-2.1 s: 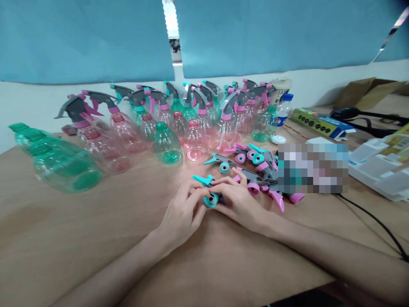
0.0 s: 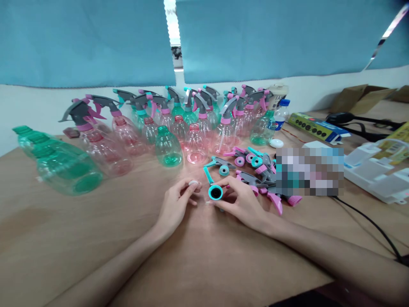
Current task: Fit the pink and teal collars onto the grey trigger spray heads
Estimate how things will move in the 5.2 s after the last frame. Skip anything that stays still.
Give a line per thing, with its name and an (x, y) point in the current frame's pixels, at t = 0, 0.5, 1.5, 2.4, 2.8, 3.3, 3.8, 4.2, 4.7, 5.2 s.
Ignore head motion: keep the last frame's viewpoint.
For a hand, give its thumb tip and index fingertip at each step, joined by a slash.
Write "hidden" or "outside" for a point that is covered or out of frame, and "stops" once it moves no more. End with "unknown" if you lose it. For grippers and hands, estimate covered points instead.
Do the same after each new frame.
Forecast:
grey spray head with teal collar: (215, 189) (215, 191) (215, 194) (213, 198) (212, 199) (215, 198) (215, 195) (210, 174) (160, 203) (137, 196)
small white gasket: (193, 183) (197, 186) (215, 198) (213, 201) (212, 203) (215, 201) (215, 198) (206, 177) hidden hidden
left hand: (199, 184)/(201, 189) (196, 185)/(201, 190) (218, 216)/(218, 206) (213, 208)/(215, 203) (212, 211)/(214, 207) (215, 216)/(221, 204) (221, 221)/(220, 204) (221, 232)/(210, 239) (223, 236)/(215, 234) (205, 197)/(201, 185)
right hand: (211, 204)/(212, 191) (212, 202)/(212, 192) (213, 207)/(213, 196) (212, 207)/(212, 198) (212, 210)/(211, 201) (215, 207)/(215, 200) (216, 203)/(214, 195) (203, 187)/(206, 177) (138, 222)/(149, 195) (263, 181)/(247, 183)

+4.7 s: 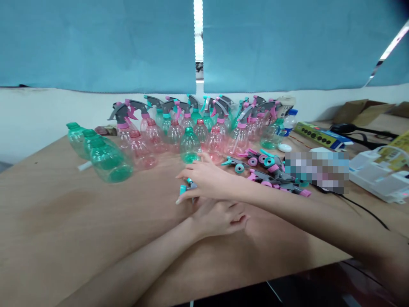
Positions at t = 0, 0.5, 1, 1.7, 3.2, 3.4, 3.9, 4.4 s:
grey spray head with teal collar: (188, 189) (170, 182) stops
grey spray head with pink collar: (262, 178) (265, 181) (255, 178) (230, 187) (232, 186) stops
left hand: (246, 215)/(237, 216) (226, 187)/(221, 177) (221, 185)/(222, 182) (227, 188)/(230, 185) (227, 185)/(230, 186) (225, 186)/(228, 186) (234, 191)/(233, 189) (226, 183)/(226, 190)
right hand: (175, 200)/(180, 181) (276, 176)/(262, 177) (261, 182)/(253, 181) (232, 194)/(230, 187) (232, 191)/(227, 180) stops

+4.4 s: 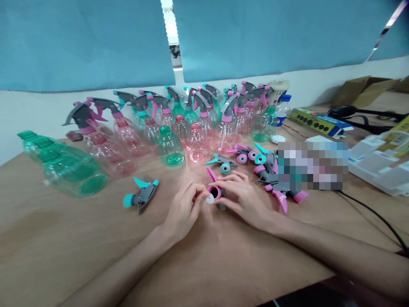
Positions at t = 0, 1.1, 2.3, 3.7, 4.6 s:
small white gasket: (210, 199) (196, 182) (217, 197) stops
left hand: (207, 193)/(207, 201) (200, 182)/(204, 184) (210, 197)/(217, 196) (214, 206)/(216, 201) (216, 204)/(217, 197)

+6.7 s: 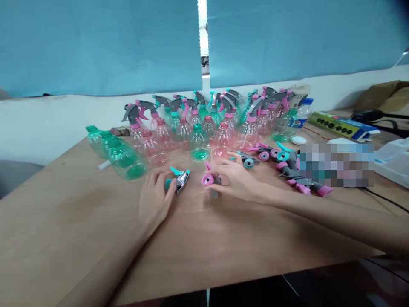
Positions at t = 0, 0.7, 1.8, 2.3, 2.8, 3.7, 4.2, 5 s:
grey spray head with teal collar: (178, 181) (188, 181) (191, 178) stops
grey spray head with pink collar: (210, 179) (202, 192) (204, 186) stops
grey spray head with teal collar: (246, 159) (246, 159) (245, 182) (244, 184) (245, 187) (246, 185) (244, 187) (243, 190)
left hand: (175, 181)/(174, 174) (182, 183)/(182, 180) (247, 190)/(252, 179) (244, 193)/(251, 188) (247, 197)/(250, 187) (246, 197)/(249, 182) (245, 197)/(251, 185) (240, 190)/(246, 191)
right hand: (208, 187)/(208, 180) (213, 218)/(205, 191) (257, 190)/(252, 177) (253, 191)/(244, 180) (252, 193)/(244, 184) (252, 190)/(244, 177) (250, 193)/(240, 180) (248, 197)/(239, 186)

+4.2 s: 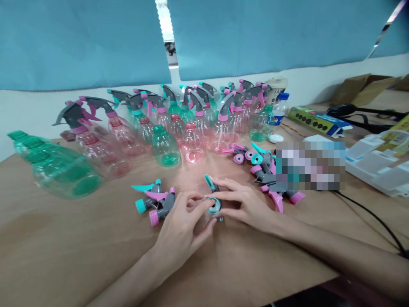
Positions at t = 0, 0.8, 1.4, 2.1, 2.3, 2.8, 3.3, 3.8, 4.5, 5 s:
small white gasket: (213, 206) (207, 206) (201, 206) (198, 213) (196, 207) (202, 203) (209, 211) (213, 209) stops
left hand: (210, 218)/(216, 204) (203, 211)/(212, 211) (197, 206)/(205, 211) (209, 213)/(204, 219) (201, 208)/(205, 201) (201, 206)/(199, 207) (200, 209)/(199, 215) (211, 230)/(214, 223) (217, 229)/(219, 219) (212, 228)/(214, 221)
right hand: (216, 213)/(205, 198) (214, 218)/(204, 204) (218, 206)/(208, 192) (214, 213)/(203, 197) (215, 208)/(206, 193) (216, 209)/(207, 194) (215, 221)/(203, 204) (217, 215)/(206, 201) (216, 220)/(204, 206) (217, 218)/(206, 206)

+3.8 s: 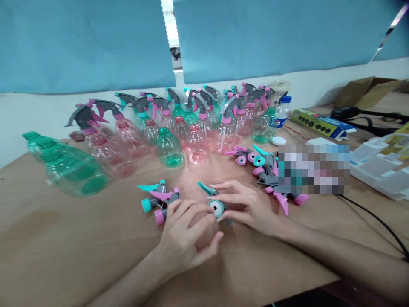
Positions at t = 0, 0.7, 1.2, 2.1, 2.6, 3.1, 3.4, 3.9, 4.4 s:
grey spray head with teal collar: (216, 206) (217, 206) (217, 207) (218, 207) (219, 205) (219, 207) (220, 208) (217, 215) (218, 212)
left hand: (214, 229)/(217, 222) (220, 228)/(222, 219) (215, 227)/(218, 220) (214, 225)/(216, 219) (213, 224)/(220, 217) (212, 221)/(216, 215) (220, 229)/(222, 222) (222, 239)/(227, 234) (212, 227)/(216, 215)
right hand: (220, 215)/(209, 201) (219, 220)/(208, 206) (221, 218)/(209, 205) (221, 219)/(211, 204) (222, 216)/(213, 202) (222, 219)/(212, 204) (221, 220)/(211, 207) (220, 231)/(208, 214) (222, 225)/(211, 211)

